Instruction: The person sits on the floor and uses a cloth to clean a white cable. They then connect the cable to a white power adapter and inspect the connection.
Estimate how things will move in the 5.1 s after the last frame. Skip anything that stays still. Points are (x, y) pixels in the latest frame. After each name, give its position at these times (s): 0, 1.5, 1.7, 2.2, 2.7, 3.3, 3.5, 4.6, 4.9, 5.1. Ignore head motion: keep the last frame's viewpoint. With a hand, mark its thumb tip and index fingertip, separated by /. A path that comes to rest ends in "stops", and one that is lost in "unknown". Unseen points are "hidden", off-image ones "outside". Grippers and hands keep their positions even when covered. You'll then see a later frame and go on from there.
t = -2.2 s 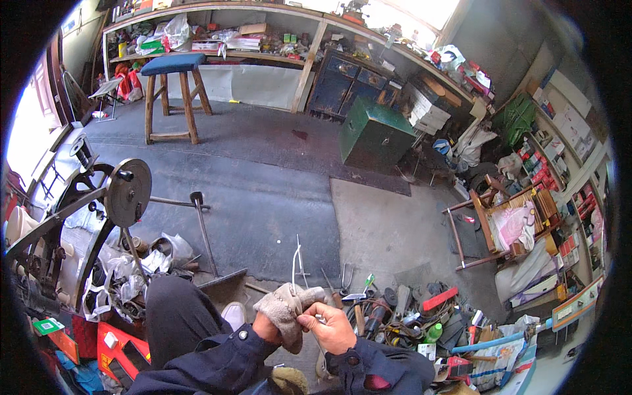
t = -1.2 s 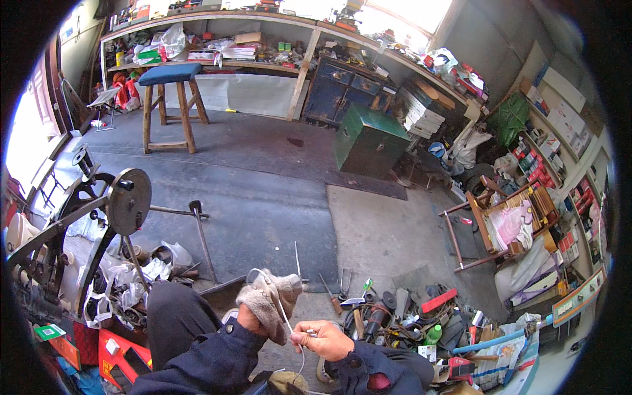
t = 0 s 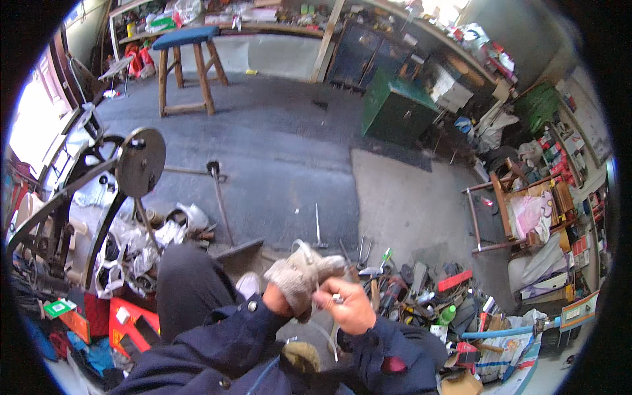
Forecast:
beige cloth: (301, 274) (287, 262) (277, 252) (285, 261) (297, 269) (303, 273) (289, 264) (303, 274) (310, 282) (319, 291)
white cable: (317, 288) (309, 297) (309, 299) (309, 301) (314, 291) (314, 290) (310, 301) (316, 297) (327, 319) (327, 322)
left hand: (319, 299)/(337, 267) (318, 258)/(312, 254) (313, 253)/(310, 246) (313, 254)/(304, 254) (327, 281)/(324, 273) (319, 291)/(328, 273) (303, 261)/(299, 251) (334, 278)/(325, 276) (343, 294)/(334, 291) (348, 294)/(339, 290)
right hand: (314, 299)/(316, 300) (314, 313)/(316, 324) (314, 308)/(313, 319) (313, 310)/(315, 323) (311, 297)/(311, 302) (312, 295)/(311, 300) (310, 308)/(313, 314) (330, 288)/(328, 297) (340, 278)/(340, 278) (350, 274)/(349, 278)

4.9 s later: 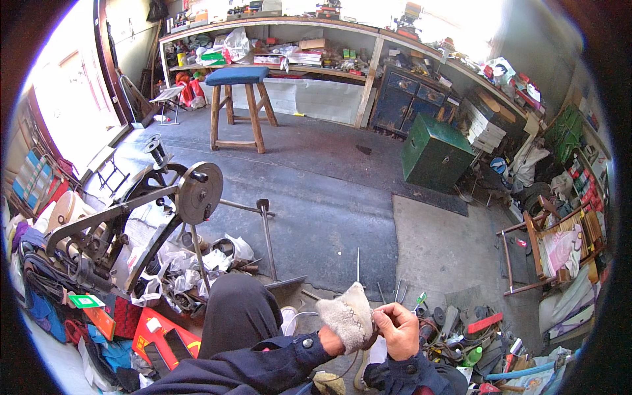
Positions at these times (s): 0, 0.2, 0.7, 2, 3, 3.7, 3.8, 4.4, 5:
beige cloth: (348, 317) (356, 326) (360, 336) (356, 332) (360, 340) (354, 337) (352, 336) (320, 314) (336, 321)
white cable: (359, 351) (360, 353) (394, 332) (381, 323) (409, 325) (429, 341) (429, 341) (423, 334) (364, 310)
left hand: (377, 330)/(369, 327) (381, 330)/(374, 326) (384, 345)/(379, 343) (380, 343)/(373, 336) (377, 336)/(371, 334) (371, 349)/(365, 340) (367, 348)/(361, 340) (336, 310)/(329, 313) (360, 330)/(354, 318)
right hand: (377, 314)/(376, 314) (386, 311)/(384, 315) (442, 291)/(442, 302) (392, 306)/(394, 315) (482, 291)/(470, 292) (530, 319)/(532, 310) (532, 320)/(533, 311) (540, 327)/(539, 319) (375, 316)/(368, 322)

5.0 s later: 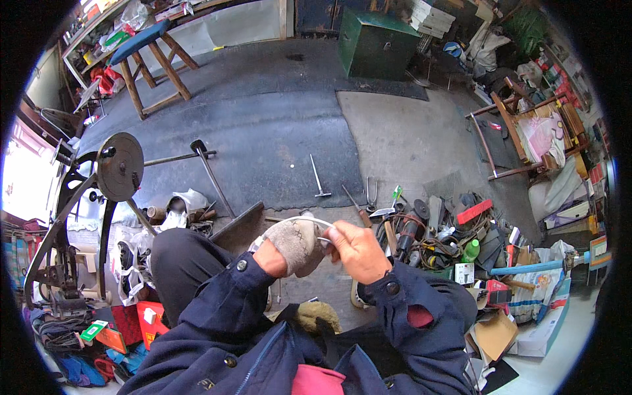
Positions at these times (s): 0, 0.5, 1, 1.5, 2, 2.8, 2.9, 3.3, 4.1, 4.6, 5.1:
beige cloth: (295, 244) (293, 244) (274, 219) (297, 243) (286, 228) (286, 218) (291, 212) (308, 248) (329, 256) (309, 230) (308, 240)
white cable: (321, 223) (389, 211) (417, 199) (401, 198) (317, 253) (345, 227) (338, 231) (315, 255) (363, 214) (297, 241) (295, 235)
left hand: (324, 248)/(314, 235) (315, 239)/(306, 235) (303, 239)/(303, 219) (299, 219)/(304, 221) (289, 211)/(304, 213) (288, 225)/(293, 214) (286, 218)/(295, 202) (313, 228)/(321, 229) (327, 247)/(319, 249) (285, 214)/(304, 217) (310, 234)/(311, 234)
right hand: (332, 228)/(329, 237) (409, 199)/(406, 214) (440, 194)/(435, 210) (410, 201)/(398, 211) (322, 272)/(316, 275) (342, 241)/(332, 240) (334, 249)/(327, 246) (320, 268)/(317, 262) (363, 222)/(350, 227) (305, 256)/(309, 256) (319, 247)/(328, 224)

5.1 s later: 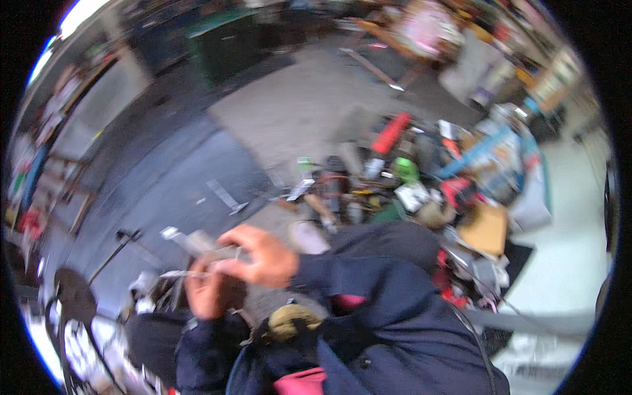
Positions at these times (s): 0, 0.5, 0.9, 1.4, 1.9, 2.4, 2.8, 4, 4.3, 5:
beige cloth: (217, 269) (220, 268) (158, 280) (106, 343) (141, 360) (146, 318) (158, 314) (155, 309) stops
white cable: (202, 272) (221, 240) (250, 180) (231, 192) (251, 240) (249, 242) (247, 231) (241, 265) (242, 255) (258, 266)
white power adapter: outside outside outside outside outside outside outside (179, 392) (132, 357) (197, 245)
left hand: (214, 263)/(219, 261) (265, 269)/(258, 261) (178, 260)/(175, 256) (112, 320)/(106, 325) (133, 338)/(130, 338) (149, 310)/(143, 310) (177, 316)/(175, 318) (182, 388)/(175, 390) (151, 355)/(130, 351) (237, 253)/(216, 228)
right hand: (224, 271)/(225, 244) (241, 255)/(235, 253) (259, 188)/(254, 192) (238, 198)/(237, 201) (237, 204)/(236, 208) (237, 211)/(236, 215) (236, 214)/(235, 215) (224, 203)/(227, 215) (219, 192)/(216, 199) (243, 236)/(246, 236)

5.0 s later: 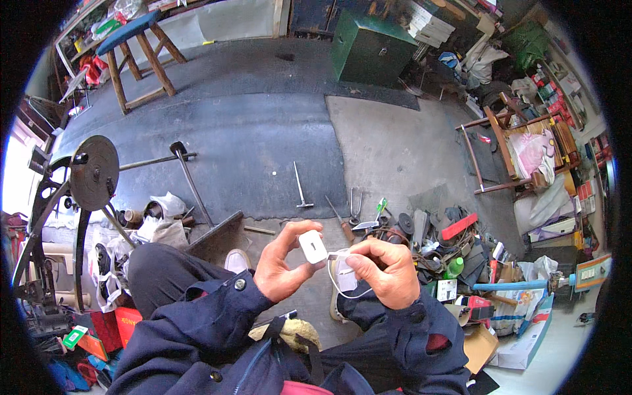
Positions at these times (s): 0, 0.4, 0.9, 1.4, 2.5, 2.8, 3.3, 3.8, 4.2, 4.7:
white cable: (344, 292) (328, 282) (323, 292) (343, 226) (328, 297) (328, 295) (325, 303) (323, 302) (316, 296) (307, 283)
white power adapter: (313, 247) (290, 246) (278, 254) (290, 253) (293, 267) (290, 260) (286, 256) (291, 259) (295, 268) (296, 254)
left hand: (321, 264)/(317, 229) (309, 265)/(311, 232) (307, 270)/(308, 236) (303, 271)/(316, 239) (301, 282)/(318, 253) (307, 280)/(316, 245) (306, 277)/(309, 240) (308, 280)/(310, 245) (311, 286)/(315, 245) (312, 280)/(311, 240)
right hand: (350, 260)/(347, 259) (346, 251)/(341, 260) (337, 257)/(333, 265) (334, 264)/(338, 266) (325, 273)/(332, 277) (326, 262)/(329, 266) (325, 263)/(323, 265) (326, 260)/(322, 271) (315, 259)/(309, 259) (324, 267)/(320, 246)

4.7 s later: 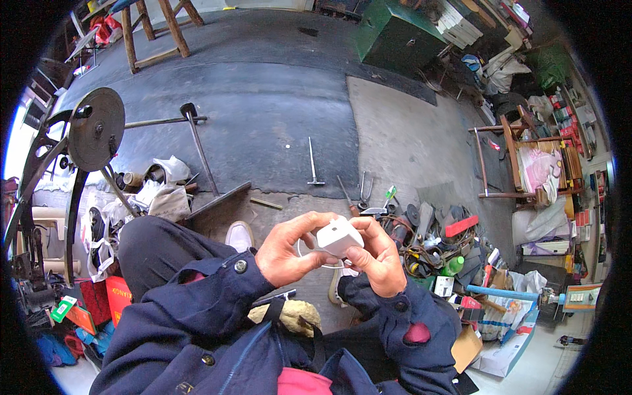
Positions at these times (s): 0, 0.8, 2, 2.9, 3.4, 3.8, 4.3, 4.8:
white cable: (329, 267) (303, 266) (339, 264) (326, 280) (305, 259) stops
white power adapter: (339, 237) (340, 255) (327, 234) (328, 247) stops
left hand: (334, 263)/(337, 221) (338, 282)/(351, 237) (333, 254)/(327, 218) (329, 262)/(331, 227) (329, 261)/(328, 230) stops
right hand: (349, 251)/(346, 228) (340, 286)/(327, 234) (358, 232)/(349, 221) (334, 257)/(323, 230) stops

